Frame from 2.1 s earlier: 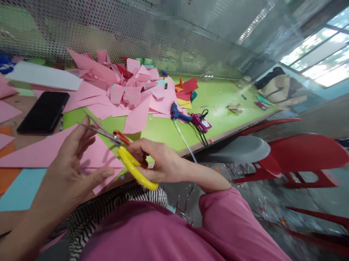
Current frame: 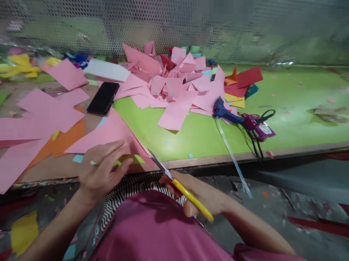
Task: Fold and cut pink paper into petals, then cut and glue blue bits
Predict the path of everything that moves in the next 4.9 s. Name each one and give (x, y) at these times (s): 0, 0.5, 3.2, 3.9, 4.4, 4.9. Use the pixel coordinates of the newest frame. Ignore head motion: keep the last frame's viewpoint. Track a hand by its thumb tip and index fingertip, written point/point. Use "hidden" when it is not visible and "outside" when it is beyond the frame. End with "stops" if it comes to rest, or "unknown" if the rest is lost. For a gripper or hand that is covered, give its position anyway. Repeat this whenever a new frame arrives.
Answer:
yellow and red scissors: (176, 182) (183, 177) (192, 188) (182, 190) (178, 187) (175, 187)
folded pink paper triangle: (112, 135) (118, 138) (51, 138) (38, 144) (47, 135) (39, 138)
left hand: (125, 158)/(127, 151) (134, 159)/(163, 168) (120, 153)/(107, 135) (114, 154)/(102, 137) (111, 153)/(99, 138) (109, 154)/(97, 139)
right hand: (177, 217)/(164, 188) (186, 201)/(168, 185) (218, 224)/(173, 196) (190, 222)/(181, 199) (209, 223)/(177, 205) (181, 219)/(173, 201)

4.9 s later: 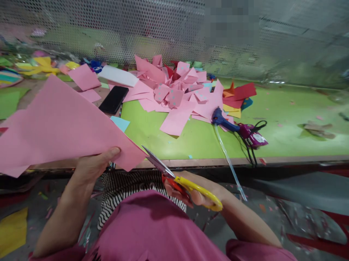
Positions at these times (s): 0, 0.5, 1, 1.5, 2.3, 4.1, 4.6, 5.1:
yellow and red scissors: (177, 179) (176, 180) (175, 181) (173, 183) (170, 182) (166, 181) (165, 180) (169, 178)
folded pink paper triangle: (64, 127) (61, 130) (54, 134) (67, 136) (64, 140) hidden (85, 156) (111, 140)
left hand: (121, 147)/(109, 134) (120, 147)/(109, 138) (117, 151)/(107, 141) (119, 153)/(112, 141) (122, 154)/(113, 144) unknown
right hand: (184, 202)/(174, 193) (187, 204)/(177, 194) (185, 205)/(176, 198) (194, 213)/(167, 202) (183, 209)/(171, 195) (181, 206)/(170, 199) (173, 203)/(168, 201) (178, 202)/(173, 194)

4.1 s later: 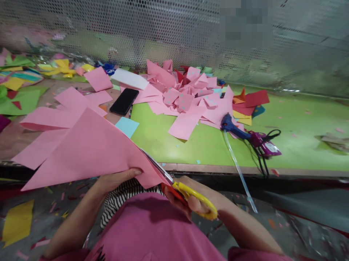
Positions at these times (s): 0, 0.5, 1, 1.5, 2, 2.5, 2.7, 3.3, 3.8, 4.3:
yellow and red scissors: (176, 185) (175, 184) (178, 182) (183, 187) (184, 187) (183, 188) (179, 185) (171, 180) stops
folded pink paper triangle: hidden (97, 154) (123, 141) (105, 134) (104, 131) (111, 134) (114, 136) (114, 141) (112, 143) (116, 147)
right hand: (194, 212)/(178, 204) (184, 208)/(176, 206) (190, 208)/(181, 199) (204, 213)/(183, 203) (204, 215)/(185, 203) (193, 211)/(184, 203) (201, 211)/(177, 200) (190, 204)/(167, 197) (189, 200)/(167, 197) (190, 207)/(176, 200)

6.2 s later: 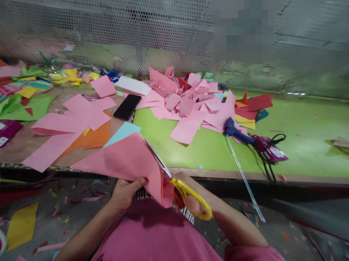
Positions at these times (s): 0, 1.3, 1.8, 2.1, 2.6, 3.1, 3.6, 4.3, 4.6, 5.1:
yellow and red scissors: (174, 181) (176, 186) (175, 152) (175, 139) (174, 124) (182, 118) stops
folded pink paper triangle: (128, 159) (139, 166) (141, 166) (142, 169) (135, 141) (141, 98) (137, 96) (157, 116) (159, 116) (154, 127)
rectangular pink paper strip: hidden hidden hidden hidden (148, 177) (165, 133) (185, 98) (186, 109) stops
left hand: (146, 176)/(142, 171) (138, 171)/(131, 164) (141, 172)/(135, 165) (142, 173)/(135, 167) (134, 144)/(128, 138) (142, 102)/(140, 100) (138, 97)/(135, 96) (127, 121)/(123, 120) (129, 124)/(126, 125) (128, 126)/(128, 125)
right hand: (191, 204)/(171, 195) (172, 216)/(158, 198) unknown

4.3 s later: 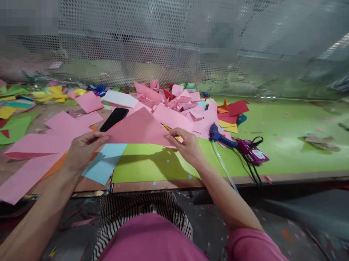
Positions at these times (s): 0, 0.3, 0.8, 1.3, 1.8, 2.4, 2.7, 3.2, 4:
folded pink paper triangle: (141, 129) (143, 129) (138, 141) (138, 163) (141, 161) (154, 145) (152, 144) (150, 144) (148, 143)
left hand: (111, 136)/(106, 135) (113, 139)/(110, 140) (111, 142)/(113, 140) (131, 150)/(130, 153) (135, 153)/(127, 161) (119, 154)/(117, 157) (117, 153)/(115, 152) (113, 146)/(114, 151) (111, 143)/(109, 145)
right hand: (165, 135)/(167, 138) (167, 133)/(170, 136) (162, 142)/(167, 145) (139, 147)/(144, 148) (138, 140)/(149, 148) (154, 122)/(170, 130) (154, 121)/(169, 129) (155, 121)/(166, 127) (148, 132)/(156, 128)

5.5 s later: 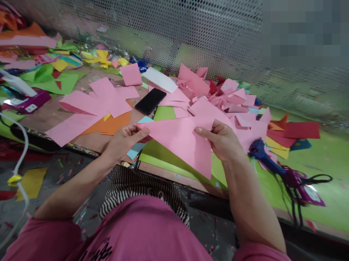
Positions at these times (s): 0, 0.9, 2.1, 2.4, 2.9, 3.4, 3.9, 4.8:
folded pink paper triangle: (184, 140) (209, 105) (185, 136) (186, 135) (185, 137) (185, 137) (185, 138) (185, 146)
left hand: (153, 129)/(149, 131) (167, 138)/(161, 144) (184, 165)/(178, 170) (181, 164)/(179, 170) (183, 160)/(175, 168) (180, 162)/(178, 168) (182, 161)/(180, 172) (183, 159)/(181, 163)
right hand: (194, 129)/(196, 124) (178, 133)/(176, 149) (175, 148)/(183, 159) (176, 147)/(183, 159) (177, 149)/(182, 162) (176, 155)/(183, 164) (178, 154)/(182, 166) (181, 159)/(188, 170)

